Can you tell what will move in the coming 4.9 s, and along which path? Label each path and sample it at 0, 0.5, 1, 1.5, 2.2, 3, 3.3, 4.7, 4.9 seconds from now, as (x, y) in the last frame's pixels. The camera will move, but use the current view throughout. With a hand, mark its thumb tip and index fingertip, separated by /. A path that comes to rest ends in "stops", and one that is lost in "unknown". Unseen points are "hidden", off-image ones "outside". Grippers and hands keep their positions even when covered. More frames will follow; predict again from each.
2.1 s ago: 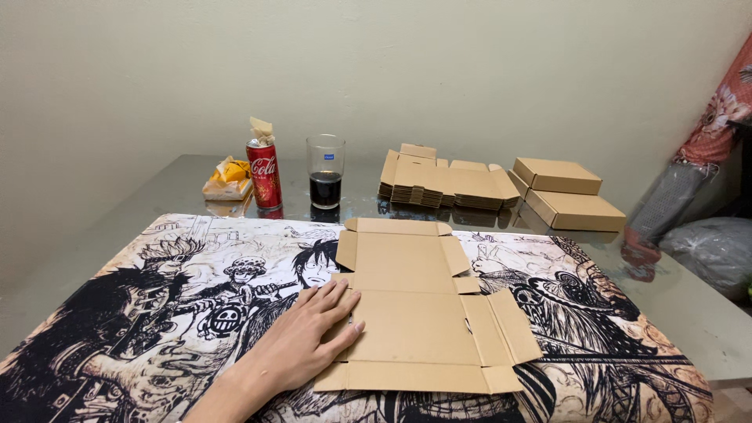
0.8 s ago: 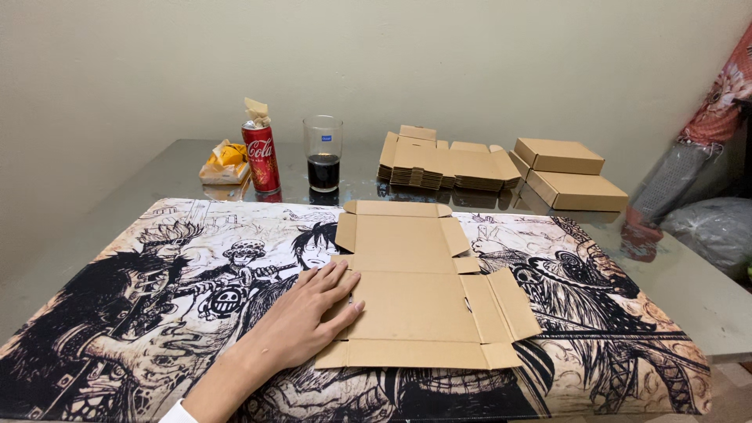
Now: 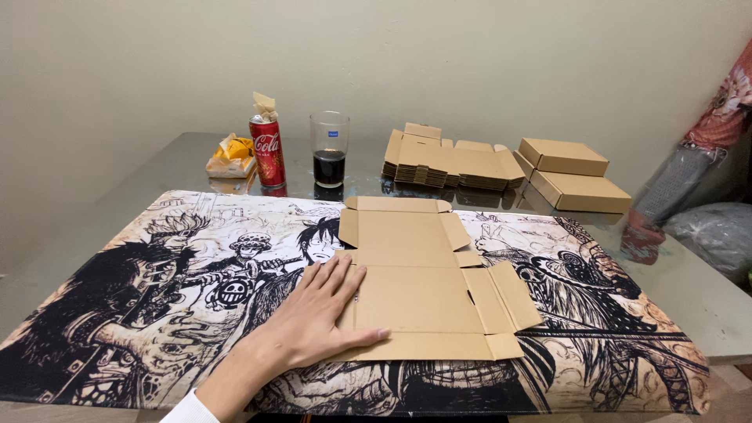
flat brown cardboard box blank: (408, 270) (407, 272) (416, 272) (408, 274) (421, 231) (406, 262) (401, 264) (406, 256) (407, 256)
left hand: (386, 335)/(364, 262) (389, 356)/(379, 275) (401, 366)/(403, 309) (356, 301)/(379, 288) (310, 222)/(290, 204) (346, 296)/(323, 236) (347, 292)/(332, 264) (364, 302)/(350, 265) (367, 305)/(350, 263)
right hand: (613, 264)/(586, 252) (449, 317)/(446, 277) (473, 303)/(489, 276) (550, 259)/(537, 256) (576, 243)/(578, 207) (505, 282)/(507, 265) (499, 291)/(500, 278) (523, 285)/(532, 281) (527, 287)/(530, 288)

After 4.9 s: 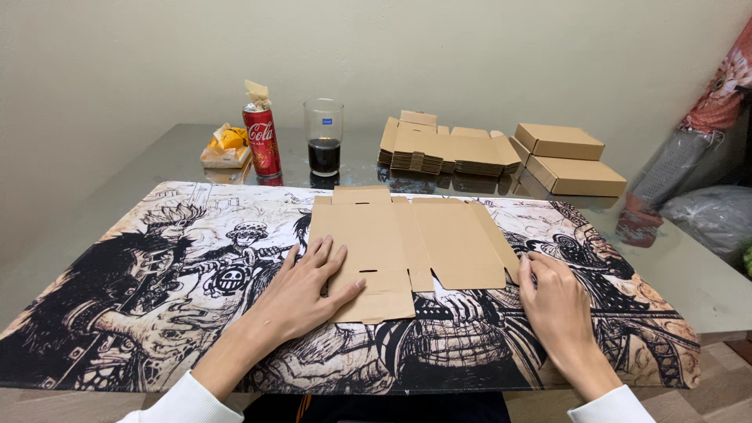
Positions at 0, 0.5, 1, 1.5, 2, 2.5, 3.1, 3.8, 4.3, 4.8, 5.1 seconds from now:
flat brown cardboard box blank: (402, 237) (403, 237) (411, 240) (411, 240) (412, 239) (412, 239) (415, 239) (415, 240) stops
left hand: (364, 285)/(346, 245) (368, 291)/(345, 249) (370, 292)/(352, 253) (370, 291)/(354, 252) (370, 292)/(354, 253) (368, 294)/(354, 255) (369, 294)/(358, 254) (370, 295)/(358, 256) (371, 294)/(344, 277) (367, 289)/(350, 275) (367, 289)/(354, 269)
right hand: (522, 266)/(524, 267) (522, 265)/(522, 279) (529, 268)/(532, 285) (526, 270)/(524, 285) (519, 271)/(521, 289) (530, 269)/(530, 286) (533, 268)/(532, 284) (514, 274)/(516, 279) (510, 274)/(511, 285) (501, 276)/(502, 277) (500, 278)/(501, 275)

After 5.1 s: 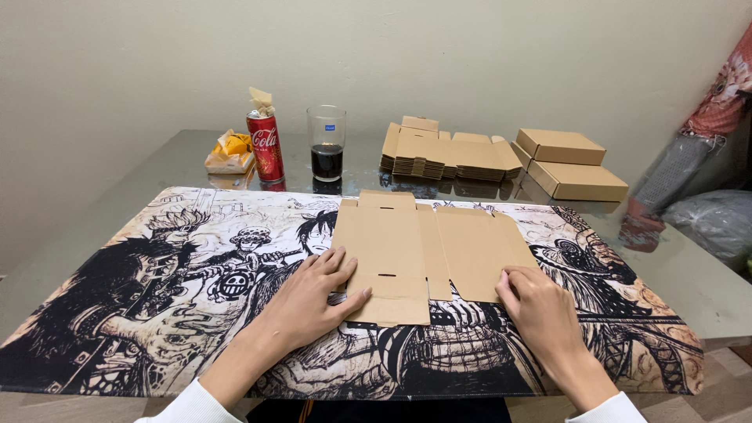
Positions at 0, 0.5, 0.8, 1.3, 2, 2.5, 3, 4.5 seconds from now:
flat brown cardboard box blank: (423, 243) (424, 243) (423, 243) (432, 248) (438, 249) (427, 252) (421, 268) (418, 259)
left hand: (369, 293)/(356, 274) (369, 294)/(357, 271) (365, 293)/(362, 261) (375, 299)/(375, 268) (374, 301)/(382, 290) (409, 338)/(406, 319) (400, 322)/(407, 315) (354, 284)/(363, 268)
right hand: (502, 282)/(503, 280) (493, 284)/(494, 279) (480, 287)/(475, 278) (463, 296)/(457, 290) (445, 312)/(434, 290) (446, 311)/(447, 287) (485, 318)/(465, 287) (505, 309)/(493, 269)

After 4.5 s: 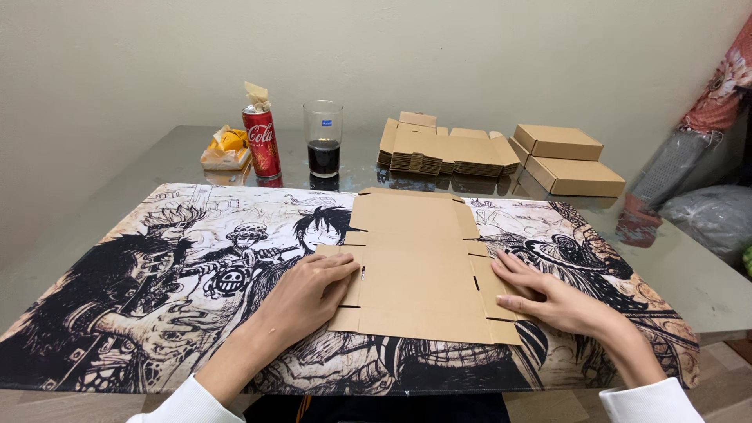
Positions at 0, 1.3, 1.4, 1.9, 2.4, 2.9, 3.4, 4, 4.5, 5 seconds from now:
flat brown cardboard box blank: (415, 255) (414, 256) (414, 256) (414, 256) (414, 256) (415, 256) (410, 252) (404, 251) (396, 252) (400, 262)
left hand: (350, 280)/(360, 265) (367, 290)/(378, 268) (369, 292)/(381, 269) (375, 299)/(378, 269) (377, 299)/(379, 270) (375, 305)/(372, 280) (380, 320)/(376, 270) (389, 344)/(379, 284) (404, 336)/(380, 327) (370, 299)/(375, 272)
right hand: (502, 304)/(490, 264) (481, 280)/(468, 262) (480, 281)/(467, 262) (481, 284)/(466, 270) (474, 303)/(470, 272) (479, 323)/(470, 273) (480, 309)/(468, 270) (491, 299)/(478, 266) (493, 289)/(492, 279) (482, 288)/(493, 255)

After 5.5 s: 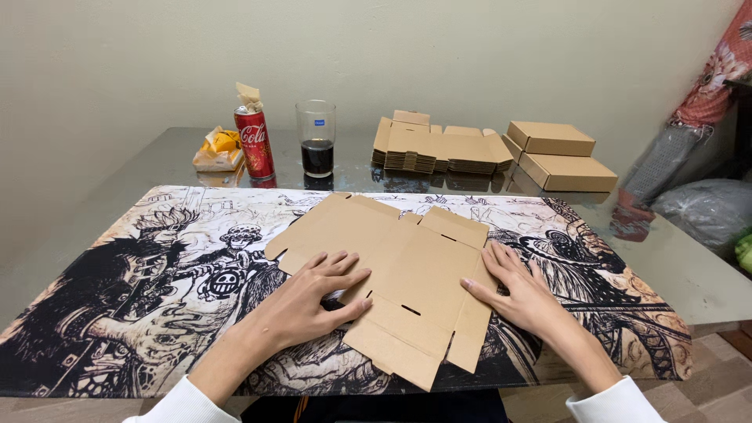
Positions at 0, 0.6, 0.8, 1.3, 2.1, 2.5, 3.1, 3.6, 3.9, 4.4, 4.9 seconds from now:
flat brown cardboard box blank: (394, 260) (395, 258) (393, 254) (393, 254) (382, 252) (381, 250) (379, 250) (379, 250) (379, 250) (379, 250) (403, 245)
left hand: (369, 306)/(372, 269) (371, 312)/(377, 277) (372, 313)/(377, 275) (372, 313)/(376, 275) (393, 329)/(383, 282) (395, 326)/(396, 277) (392, 325)/(399, 284) (392, 324)/(398, 284) (392, 325)/(398, 284) (393, 326)/(399, 286) (390, 317)/(397, 285)
right hand: (467, 287)/(483, 250) (456, 302)/(475, 249) (459, 295)/(470, 253) (459, 312)/(469, 253) (471, 288)/(467, 259) (462, 285)/(466, 257) (455, 300)/(447, 290) (453, 318)/(442, 296) (440, 316)/(445, 302) (430, 313)/(437, 301) (468, 299)/(464, 290)

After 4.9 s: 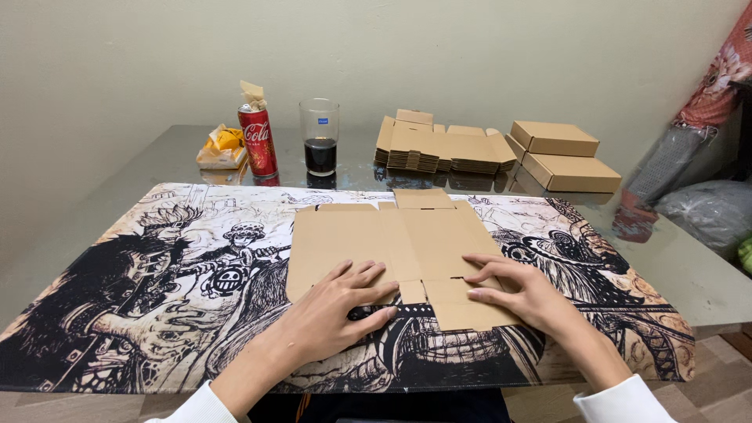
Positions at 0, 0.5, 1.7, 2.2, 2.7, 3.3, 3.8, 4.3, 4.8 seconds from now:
flat brown cardboard box blank: (407, 243) (408, 244) (408, 243) (407, 243) (409, 244) (413, 244) (423, 243) stops
right hand: (471, 298)/(468, 289) (464, 299)/(452, 278) (485, 300)/(463, 278) (449, 300)/(428, 278) (454, 298)/(433, 279) (460, 298)/(440, 281) (458, 297)/(444, 284) (449, 298)/(430, 279) (450, 298)/(431, 278)

